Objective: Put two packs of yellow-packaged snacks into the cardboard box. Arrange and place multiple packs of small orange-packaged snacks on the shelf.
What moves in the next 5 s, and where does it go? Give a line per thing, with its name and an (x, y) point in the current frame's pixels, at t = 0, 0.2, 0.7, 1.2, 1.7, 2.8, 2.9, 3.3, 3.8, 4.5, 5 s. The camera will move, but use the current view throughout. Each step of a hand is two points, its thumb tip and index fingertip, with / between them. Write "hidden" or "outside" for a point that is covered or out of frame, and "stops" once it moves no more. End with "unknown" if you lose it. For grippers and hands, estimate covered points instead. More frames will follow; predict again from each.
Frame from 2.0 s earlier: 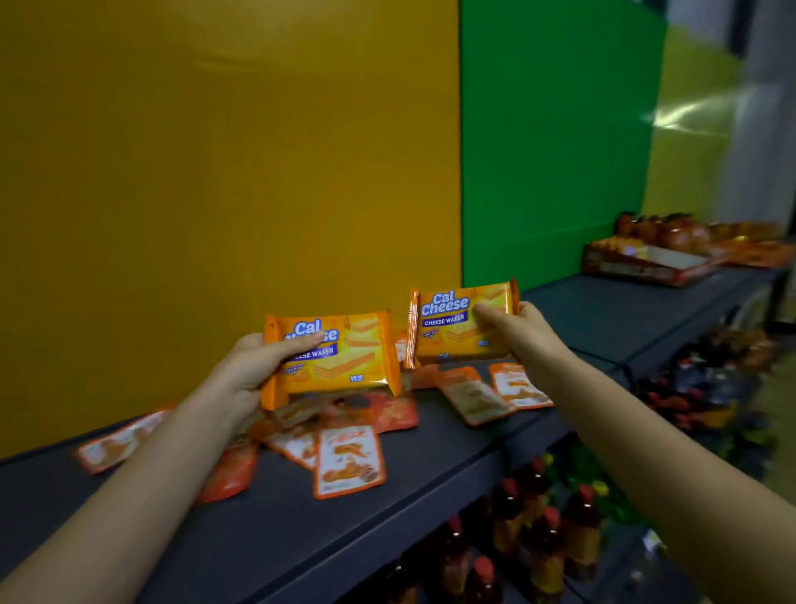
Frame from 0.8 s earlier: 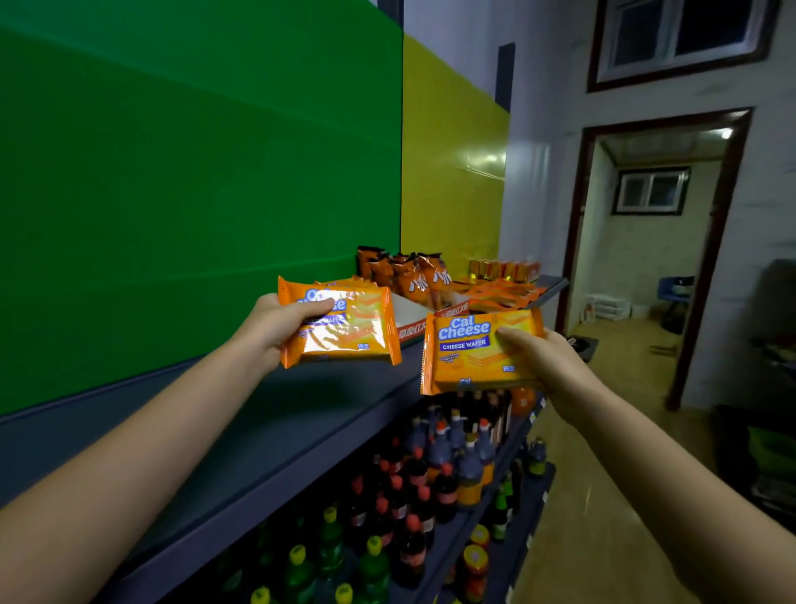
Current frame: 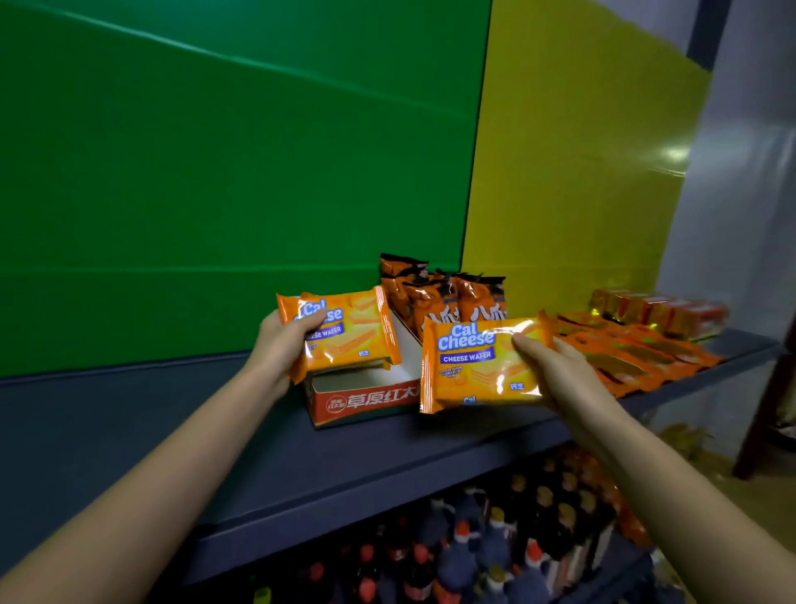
yellow Cal Cheese wafer pack: (486, 364) (449, 335) (384, 339) (362, 356) (359, 356) (332, 352) hidden hidden hidden hidden hidden
left hand: (327, 313)/(323, 310) (336, 303)/(332, 299) (335, 322)/(330, 307) (303, 334)/(315, 318) (303, 330)/(318, 312) outside outside unknown
right hand: (511, 335)/(507, 336) (471, 312)/(467, 306) (402, 316)/(401, 308) (377, 346)/(384, 316) (371, 346)/(379, 314) outside outside unknown

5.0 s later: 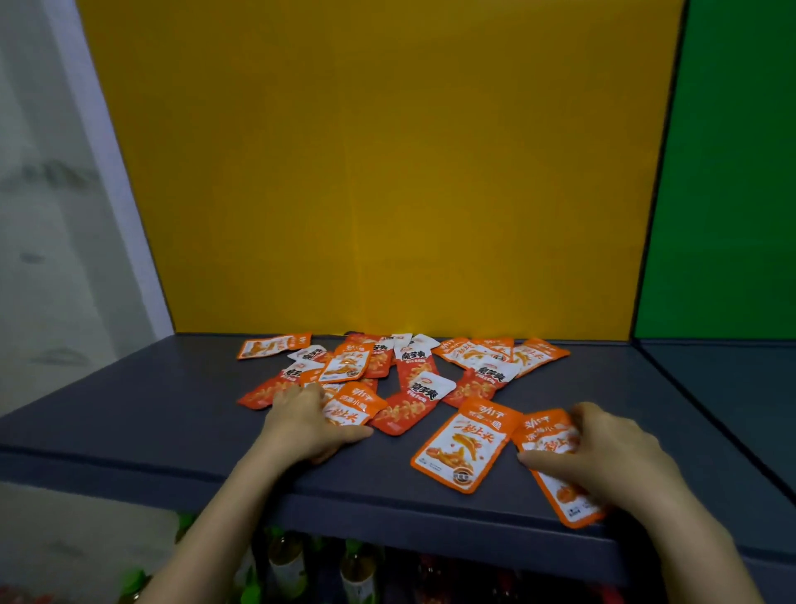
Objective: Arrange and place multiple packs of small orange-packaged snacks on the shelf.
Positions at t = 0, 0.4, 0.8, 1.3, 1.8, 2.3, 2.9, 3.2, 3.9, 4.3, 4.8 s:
small orange snack packet: (560, 466) (500, 423) (467, 445) (516, 412) (540, 371) (530, 368) (524, 374) (527, 373) (526, 376) (532, 377) (605, 404)
small orange snack packet: (466, 445) (466, 445) (466, 445) (490, 442) (515, 399) (503, 399) (496, 403) (498, 402) (497, 402) (501, 402) (552, 428)
small orange snack packet: (348, 408) (336, 393) (333, 398) (291, 353) (357, 358) (352, 350) (322, 389) (313, 385) (302, 382) (290, 379) (317, 361)
small orange snack packet: (347, 364) (347, 364) (347, 364) (347, 364) (357, 353) (368, 343) hidden hidden hidden hidden hidden
small orange snack packet: hidden (306, 397) (306, 397) (306, 397) (306, 397) (306, 397) (306, 397) (289, 422) (268, 418) hidden hidden
small red and white snack packet: (276, 387) (276, 387) (276, 387) (276, 387) (276, 387) (276, 387) (276, 387) (276, 387) (324, 367) (322, 372) (352, 350)
left hand: (370, 423)/(328, 388) (362, 421)/(316, 384) (361, 426)/(319, 379) (313, 346)/(304, 341) (373, 360)/(336, 335) (373, 355)/(360, 342) (341, 383)/(320, 380) (333, 384)/(309, 377) (318, 391)/(294, 366) (311, 386)/(291, 358) (339, 363)/(332, 345)
right hand: (514, 442)/(564, 403) (468, 397)/(484, 406) (436, 429)/(497, 413) (482, 410)/(516, 367) (510, 377)/(518, 369) (502, 367)/(513, 358) (496, 373)/(506, 362) (501, 374)/(510, 363) (502, 374)/(511, 365) (507, 376)/(518, 368) (565, 390)/(577, 384)

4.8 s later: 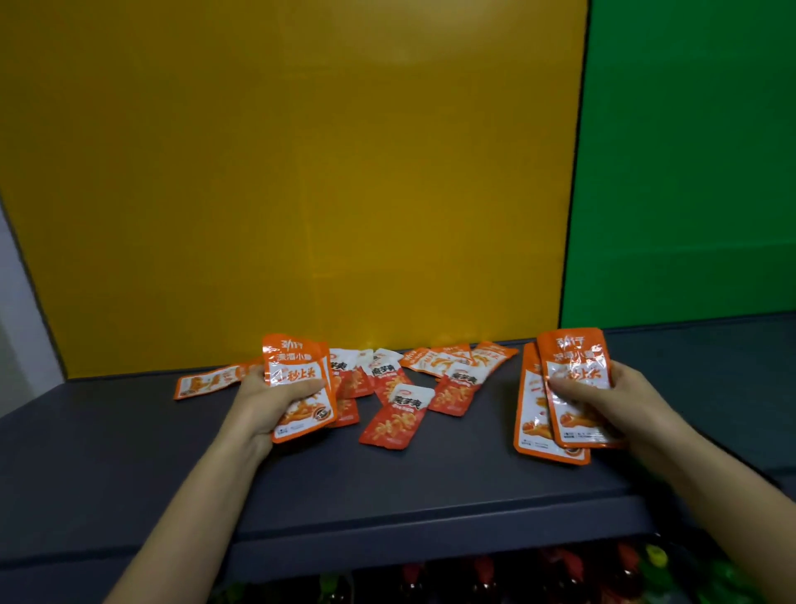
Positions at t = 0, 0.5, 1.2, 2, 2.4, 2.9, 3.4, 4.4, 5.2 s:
small orange snack packet: (580, 386) outside outside outside outside outside outside outside outside
small orange snack packet: (540, 415) outside outside outside outside outside stops
small orange snack packet: (300, 387) (567, 366) (786, 345) (744, 314) (742, 322) (737, 326) (745, 325) (777, 316) outside
small orange snack packet: hidden hidden (766, 306) (735, 279) (729, 290) (725, 292) (730, 291) (773, 285) (748, 313)
small red and white snack packet: (338, 371) (671, 349) outside outside outside outside outside outside outside
left hand: (325, 387)/(310, 368) (589, 361)/(565, 344) outside/(757, 327) (750, 309)/(719, 300) (748, 316)/(711, 309) (742, 321)/(708, 312) (750, 318)/(713, 309) (775, 307)/(739, 302) (709, 292)/(717, 298)
right hand: (546, 380)/(552, 374) outside outside outside (771, 320)/(769, 314) (781, 300)/(772, 310) (785, 314)/(782, 320) (794, 332)/outside outside

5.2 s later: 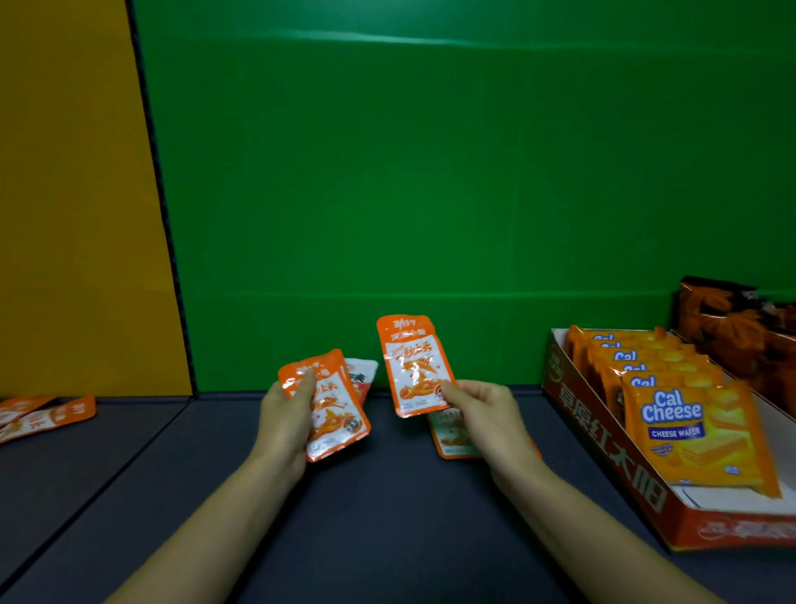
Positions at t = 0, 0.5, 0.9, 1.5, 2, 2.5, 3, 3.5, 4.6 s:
small orange snack packet: (417, 365) (413, 424) (411, 427) hidden hidden hidden (410, 426) stops
small orange snack packet: (326, 406) (303, 395) (305, 397) (352, 420) (371, 426) (423, 407) (526, 478) (533, 493) (533, 493)
small orange snack packet: hidden hidden hidden hidden hidden (357, 406) (355, 408) (371, 409) (394, 441)
small red and white snack packet: (361, 379) (337, 365) (339, 365) (392, 384) (406, 390) (399, 391) (392, 393) (410, 392) (360, 453)
left hand: (314, 365)/(323, 376) (290, 357)/(296, 368) (292, 357)/(300, 367) (350, 373)/(354, 385) (353, 379)/(355, 393) (358, 385)/(349, 386) (356, 389)/(346, 384) (373, 391)/(353, 376) (379, 388)/(394, 400)
right hand: (436, 382)/(424, 400) (433, 412)/(459, 443) (421, 419)/(454, 444) (362, 401)/(391, 426) (380, 418)/(389, 433) (437, 401)/(433, 414) (543, 455)/(558, 484) (428, 398)/(428, 420) (412, 431)/(416, 431)

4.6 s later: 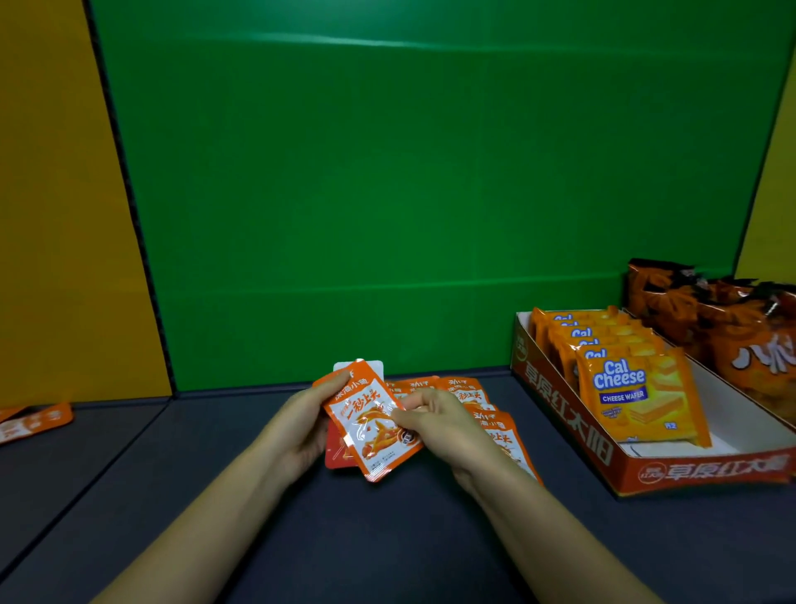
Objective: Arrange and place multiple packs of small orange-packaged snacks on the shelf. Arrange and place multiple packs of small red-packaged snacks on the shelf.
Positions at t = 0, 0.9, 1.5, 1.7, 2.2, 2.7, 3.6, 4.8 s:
small orange snack packet: (372, 420) (445, 446) (429, 465) (421, 467) stops
small red and white snack packet: (341, 436) (331, 415) (298, 416) (288, 419) (306, 417) (304, 410) stops
left hand: (356, 374)/(371, 384) (336, 397)/(344, 397) (309, 399)/(303, 398) (297, 403)/(281, 402) (300, 388)/(273, 382) (61, 455)/(60, 451) outside outside
right hand: (388, 411)/(392, 410) (468, 410)/(473, 395) (426, 411)/(434, 414) (366, 419)/(375, 420) (320, 426)/(330, 430) (136, 478)/(138, 470) outside outside

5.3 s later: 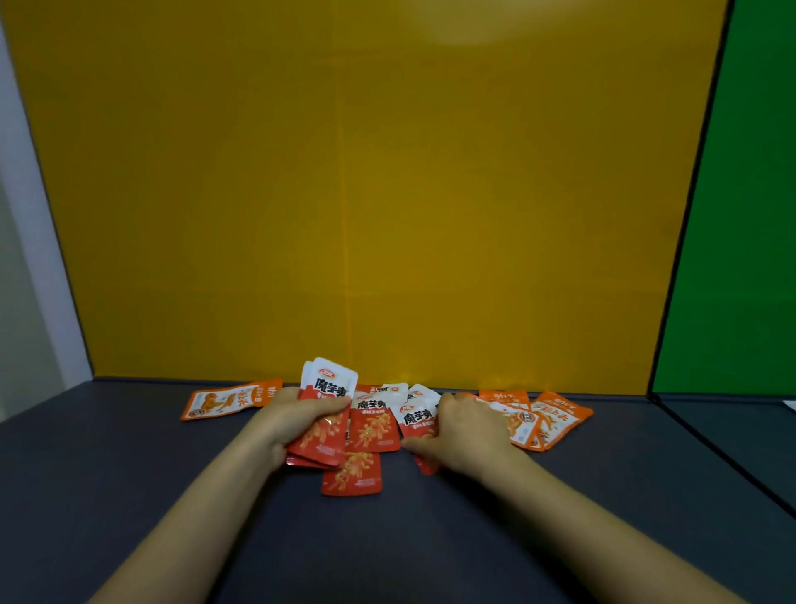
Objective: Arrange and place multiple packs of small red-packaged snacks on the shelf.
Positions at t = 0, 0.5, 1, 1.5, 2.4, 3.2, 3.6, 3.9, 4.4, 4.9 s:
small red and white snack packet: (323, 412) (365, 414) (370, 391) (595, 399) outside outside outside outside outside outside
small red and white snack packet: (305, 458) (347, 453) (431, 451) (548, 449) (760, 478) (791, 486) outside (763, 479) (779, 483) outside
small red and white snack packet: (420, 430) (456, 424) (489, 415) (767, 418) outside outside hidden hidden hidden hidden
small red and white snack packet: (373, 423) (389, 421) (397, 391) (606, 389) (788, 423) outside outside (788, 426) outside outside
left hand: (352, 406)/(347, 406) (398, 411)/(367, 405) (394, 385)/(376, 356) (598, 376)/(584, 354) (790, 407)/(736, 387) outside/(787, 395) outside/(795, 407) (763, 410)/(757, 405) (766, 407)/(781, 415) outside
right hand: (399, 435)/(440, 419) (439, 406)/(466, 423) (484, 395)/(486, 403) (775, 402)/(779, 420) outside outside outside outside outside outside

